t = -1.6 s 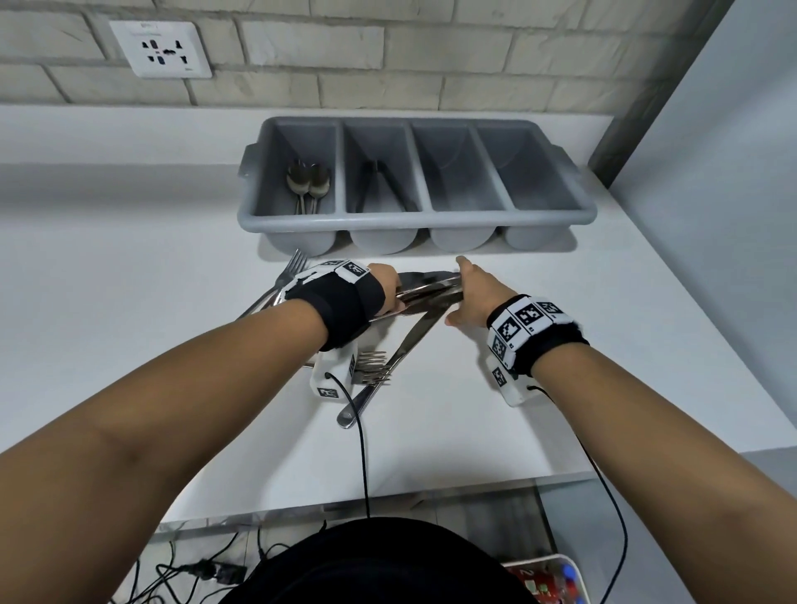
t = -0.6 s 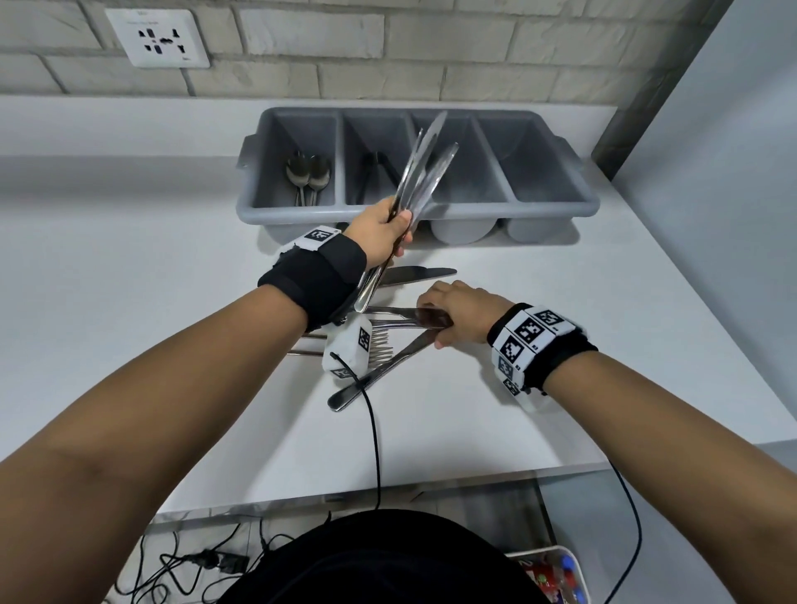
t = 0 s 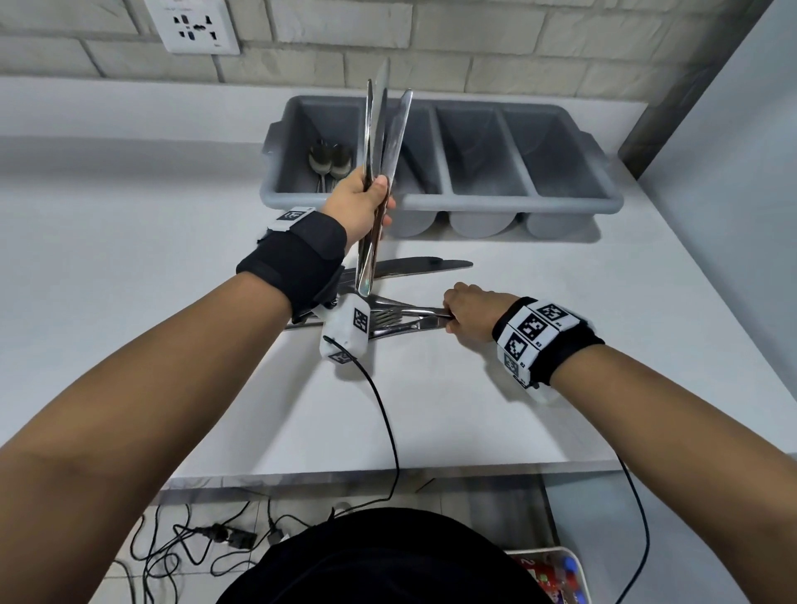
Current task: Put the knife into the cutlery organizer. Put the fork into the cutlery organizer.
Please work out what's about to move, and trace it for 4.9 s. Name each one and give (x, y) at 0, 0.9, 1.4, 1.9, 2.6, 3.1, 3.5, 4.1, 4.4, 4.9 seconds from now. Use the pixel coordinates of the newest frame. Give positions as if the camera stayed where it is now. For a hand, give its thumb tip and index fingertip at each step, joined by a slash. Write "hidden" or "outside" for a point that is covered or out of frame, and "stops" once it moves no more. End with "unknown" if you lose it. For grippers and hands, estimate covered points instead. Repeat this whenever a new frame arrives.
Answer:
bunch of steel table knives: (377, 181) (382, 186) (416, 156) (450, 138) (452, 143) (458, 182) hidden hidden hidden hidden
bunch of steel table knives: (413, 320) (462, 303) (555, 297) (539, 99) (494, 110) (477, 176) hidden hidden hidden hidden
pair of steel table knives: (405, 266) (405, 266) (405, 266) (405, 266) (405, 266) (405, 266) (405, 266) (355, 274) (380, 277) (423, 274)
bunch of steel forks: (311, 320) (311, 320) (311, 320) (311, 320) (311, 320) (311, 320) (311, 320) (308, 302) stops
left hand: (380, 175)/(386, 187) (386, 177)/(391, 189) (417, 141)/(428, 152) (445, 113)/(457, 116) (455, 138)/(450, 144) (468, 146)/(465, 152) (384, 162)/(390, 161) (296, 337)/(274, 305) (292, 322)/(283, 307) (281, 294)/(279, 298)
right hand: (446, 324)/(452, 310) (524, 306)/(507, 307) (615, 316)/(597, 319) (546, 173)/(541, 178) (489, 158)/(485, 155) (479, 170)/(481, 176) (453, 165)/(438, 157) (403, 280)/(387, 258) (422, 279)/(415, 278) (471, 290)/(465, 286)

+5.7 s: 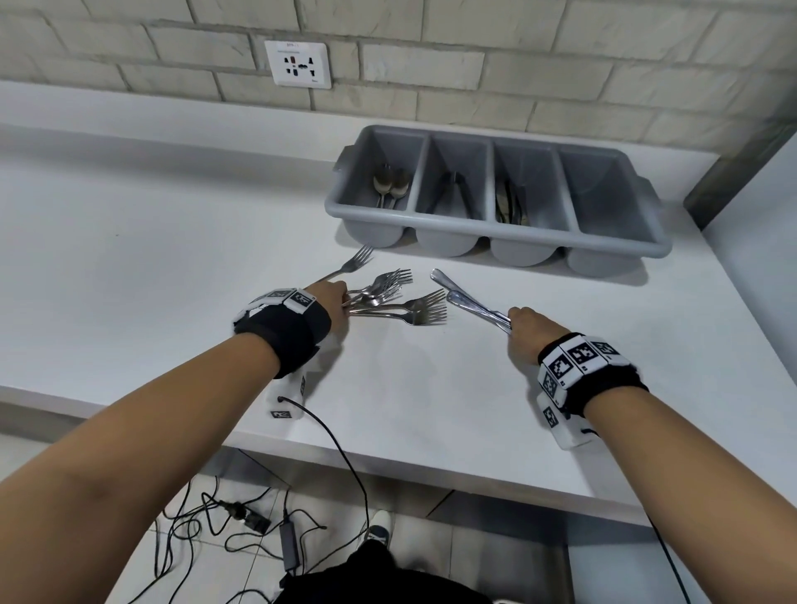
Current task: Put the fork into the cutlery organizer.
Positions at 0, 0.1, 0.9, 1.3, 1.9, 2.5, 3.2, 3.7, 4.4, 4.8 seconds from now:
pair of steel table knives: (477, 304) (477, 305) (479, 308) (486, 305) (486, 305) (483, 306) (481, 306) (488, 309) (600, 183) (550, 168)
bunch of steel forks: (374, 304) (374, 305) (376, 300) (393, 304) (412, 314) (410, 324) (348, 267) (359, 280) (453, 179) (484, 136)
single steel fork: (339, 270) (339, 270) (339, 270) (339, 270) (339, 270) (339, 270) (331, 253) (341, 262) (453, 150) hidden
left hand: (343, 307)/(338, 302) (344, 306)/(339, 301) (347, 303)/(347, 297) (377, 315)/(368, 306) (385, 321)/(385, 313) (381, 325)/(379, 319) (325, 281)/(323, 273) (327, 292)/(326, 294) (446, 203)/(446, 212) (484, 161)/(484, 165)
right hand: (520, 336)/(514, 328) (520, 336)/(516, 329) (524, 339)/(520, 329) (526, 340)/(524, 329) (523, 343)/(521, 331) (520, 344)/(518, 333) (517, 342)/(516, 333) (530, 341)/(525, 334) (600, 218)/(596, 218) (553, 186)/(547, 191)

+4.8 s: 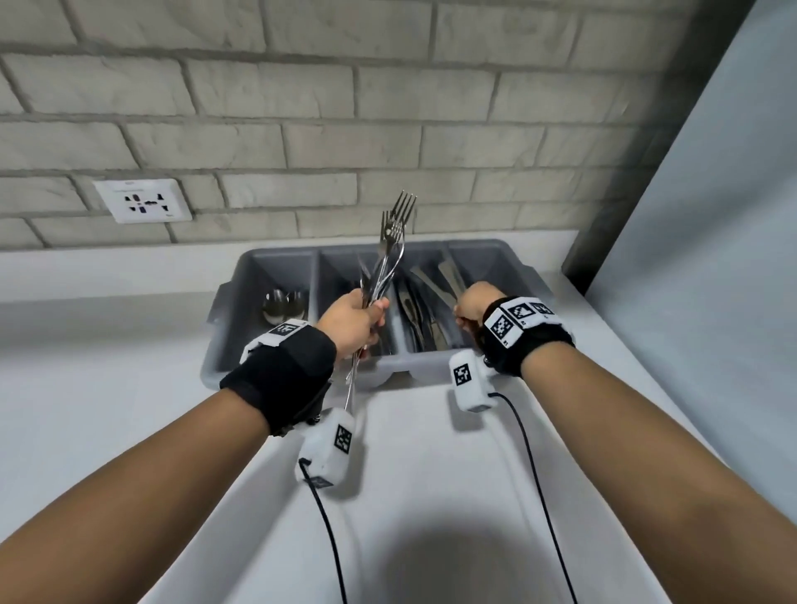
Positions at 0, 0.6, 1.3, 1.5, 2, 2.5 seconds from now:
bunch of steel forks: (376, 280) (431, 273) (509, 269) (509, 293) (509, 324) (506, 323)
left hand: (381, 301)/(383, 308) (437, 292)/(443, 284) (517, 282)/(525, 277) (509, 294)/(521, 291) (507, 298)/(518, 306) (504, 295)/(496, 295)
right hand: (455, 305)/(453, 314) (444, 311)/(443, 316) (540, 319)/(532, 335) (521, 308)/(529, 332) (524, 320)/(523, 323) (519, 316)/(508, 314)

